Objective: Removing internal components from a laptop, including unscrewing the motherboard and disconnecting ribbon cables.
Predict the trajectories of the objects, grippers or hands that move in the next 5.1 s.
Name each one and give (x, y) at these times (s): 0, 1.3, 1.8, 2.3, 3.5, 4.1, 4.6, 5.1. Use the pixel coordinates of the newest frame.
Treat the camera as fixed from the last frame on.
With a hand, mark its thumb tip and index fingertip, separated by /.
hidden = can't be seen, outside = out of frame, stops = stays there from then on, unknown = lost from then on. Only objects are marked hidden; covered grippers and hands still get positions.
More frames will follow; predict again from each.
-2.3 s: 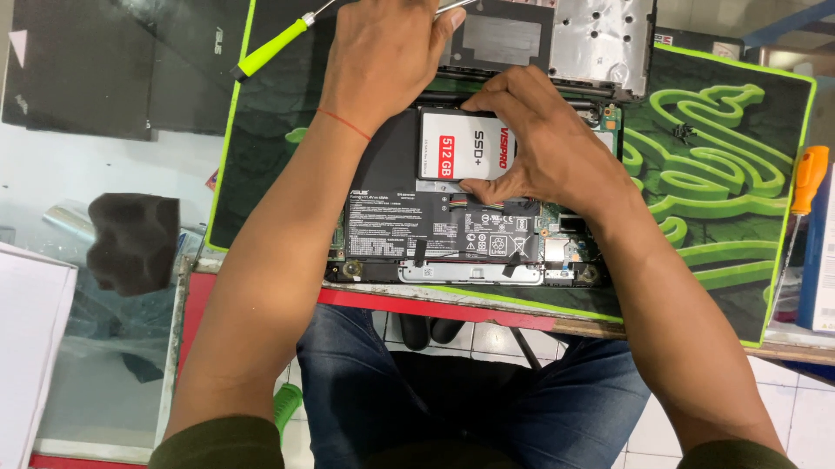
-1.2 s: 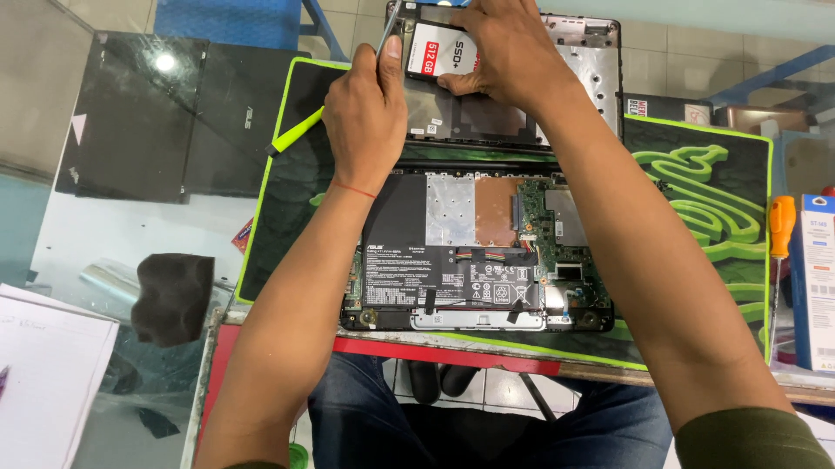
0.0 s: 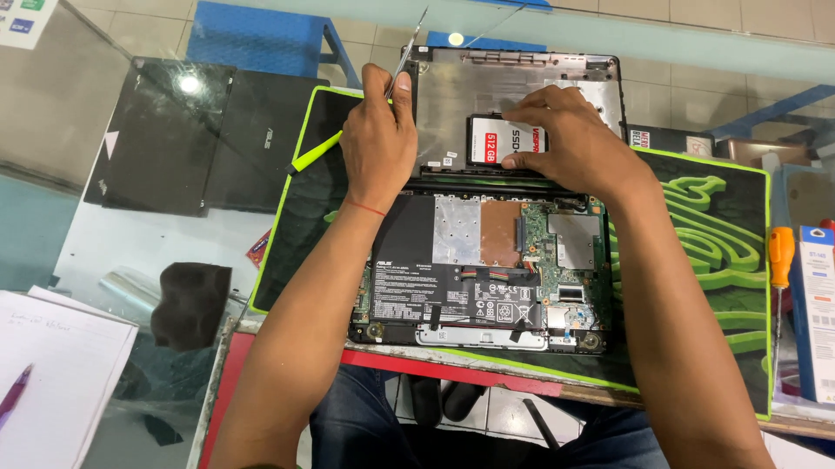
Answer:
lime green screwdriver: (321, 150) (304, 122) (397, 195) (416, 216) stops
thin metal pry tool: (406, 55) (367, 146) stops
left hand: (403, 80)/(391, 97) (300, 134)/(296, 136) (385, 171)/(379, 185) (400, 193)/(397, 209) (397, 190)/(388, 208) stops
right hand: (507, 165)/(507, 118) (468, 202)/(461, 189) (451, 233)/(444, 207) (454, 237)/(447, 250) (540, 258)/(533, 257) (543, 261)/(536, 260) (542, 256)/(535, 257) (543, 266)/(528, 272)

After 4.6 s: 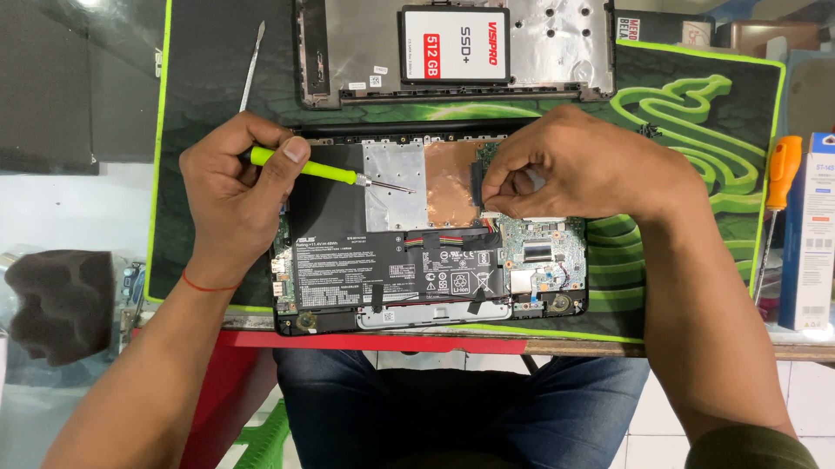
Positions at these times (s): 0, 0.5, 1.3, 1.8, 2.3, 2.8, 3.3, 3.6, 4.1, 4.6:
lime green screwdriver: (327, 172) (328, 172) (325, 171) (326, 172) (326, 173) (331, 173) (266, 136) (273, 137) (275, 139) (285, 142)
left hand: (301, 138)/(296, 161) (303, 139)/(297, 160) (298, 140)/(283, 157) (298, 139)/(289, 157) (300, 140)/(288, 159) (303, 140)/(297, 159) (229, 111)/(241, 140) (225, 108)/(239, 135) (228, 108)/(242, 139) (233, 111)/(249, 141)
right hand: (502, 204)/(492, 206) (503, 217)/(485, 226) (506, 201)/(500, 215) (519, 231)/(496, 230) (491, 221)/(469, 224) (465, 211)/(466, 201) (459, 166)/(480, 170) (463, 154)/(487, 166) stops

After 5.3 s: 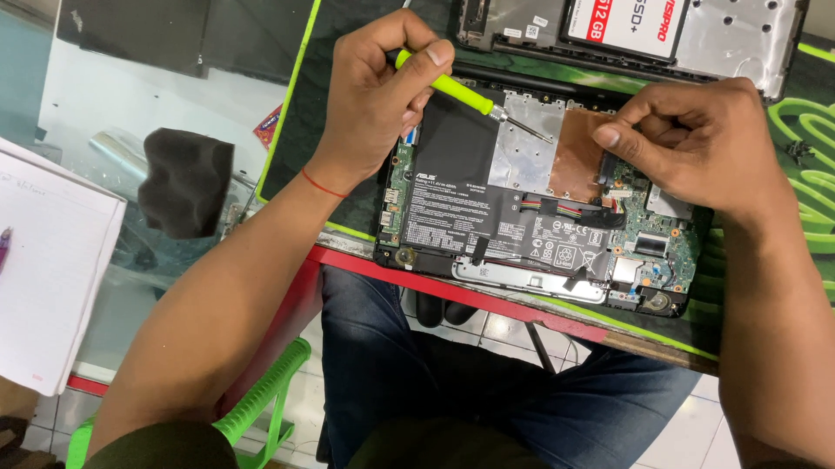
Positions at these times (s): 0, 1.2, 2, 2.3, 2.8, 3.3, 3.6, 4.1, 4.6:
lime green screwdriver: (470, 96) (469, 102) (565, 148) (526, 145) (519, 149) (527, 151) stops
left hand: (444, 48)/(434, 77) (452, 51)/(441, 77) (626, 191)/(619, 163) (632, 296)/(628, 283) (653, 306)/(628, 290) (605, 273)/(616, 278) (623, 283)/(641, 284) (619, 278)/(615, 283) (587, 271)/(594, 287)
right hand: (599, 127)/(620, 143) (591, 130)/(615, 147) (554, 178)/(580, 184) (545, 179)/(574, 182) (543, 181)/(569, 185) (542, 182)/(573, 188) stops

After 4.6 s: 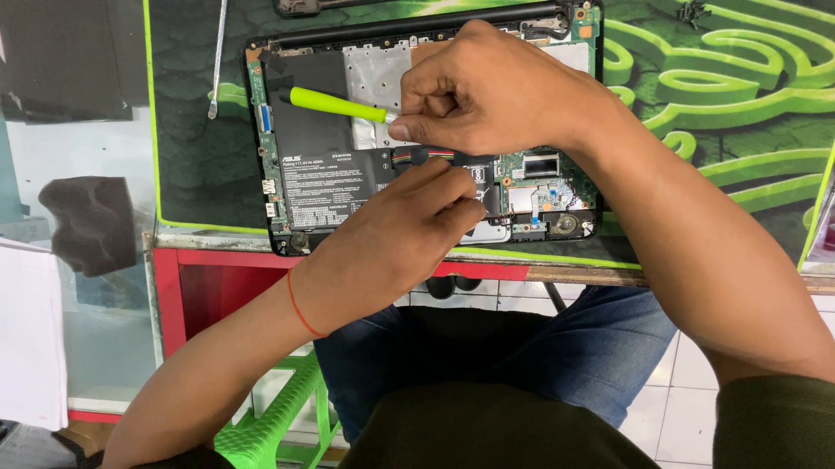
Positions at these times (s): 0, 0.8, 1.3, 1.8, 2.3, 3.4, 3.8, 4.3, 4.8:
lime green screwdriver: (361, 111) (359, 110) (359, 112) (357, 112) (356, 117) (363, 117) (363, 119) (375, 123) (344, 171)
left hand: (456, 214)/(457, 229) (477, 248)/(485, 238) (468, 240)/(491, 238) (500, 251)/(490, 271) (323, 196)/(320, 204) (335, 247)/(343, 240) (323, 249)/(322, 251) (318, 267)/(321, 275) (336, 281)/(341, 263)
right hand: (394, 131)/(428, 129) (394, 131)/(428, 131) (394, 129)/(429, 131) (395, 131)/(431, 133) (390, 136)/(430, 135) (400, 139)/(421, 138) (400, 142)/(420, 141) (409, 148)/(430, 142) (376, 180)/(410, 166)

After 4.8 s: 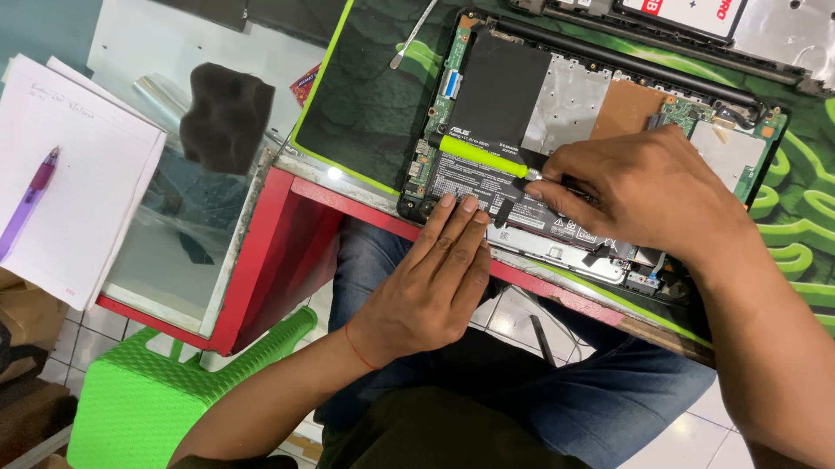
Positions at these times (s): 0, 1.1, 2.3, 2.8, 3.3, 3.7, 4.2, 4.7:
lime green screwdriver: (504, 164) (506, 151) (549, 110) (536, 109) (531, 114) (528, 114) (530, 121) (540, 115)
left hand: (484, 262)/(484, 247) (401, 197)/(397, 205) (439, 34)/(434, 40) (432, 78)/(428, 79) (441, 58)/(437, 71) outside outside outside
right hand: (536, 184)/(568, 184) (540, 168)/(569, 174) (582, 140)/(598, 159) (566, 139)/(578, 152) (560, 143)/(574, 157) (561, 143)/(575, 157) (561, 149)/(575, 164) (576, 147)/(585, 150)

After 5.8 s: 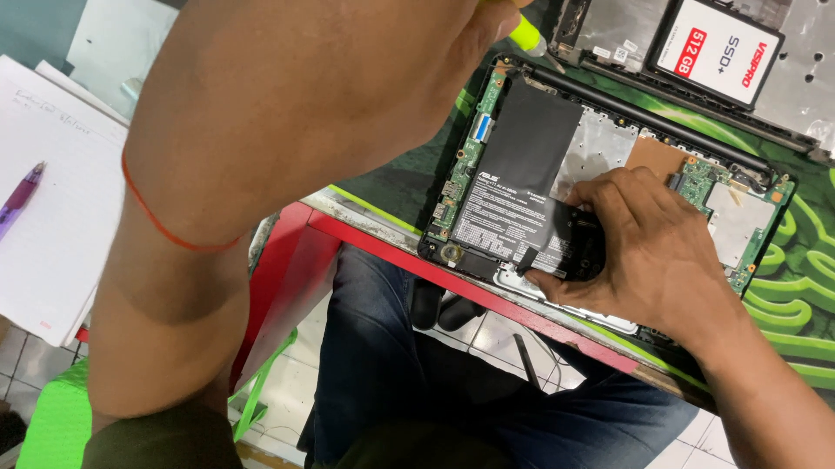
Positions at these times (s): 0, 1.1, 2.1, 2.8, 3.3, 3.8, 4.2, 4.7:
lime green screwdriver: (522, 31) (563, 46) hidden hidden hidden hidden hidden hidden
left hand: outside/(431, 8) (533, 40)/(469, 47) (510, 256)/(519, 270) (539, 309)/(541, 336) (500, 281)/(506, 329) (555, 277)/(580, 282) (560, 289)/(604, 285) (559, 257)/(578, 274)
right hand: (530, 270)/(576, 200) (522, 265)/(575, 197) (541, 246)/(554, 250) (584, 254)/(560, 273) (593, 243)/(526, 272) (598, 250)/(578, 263) (578, 268)/(579, 274) (573, 250)/(572, 260)

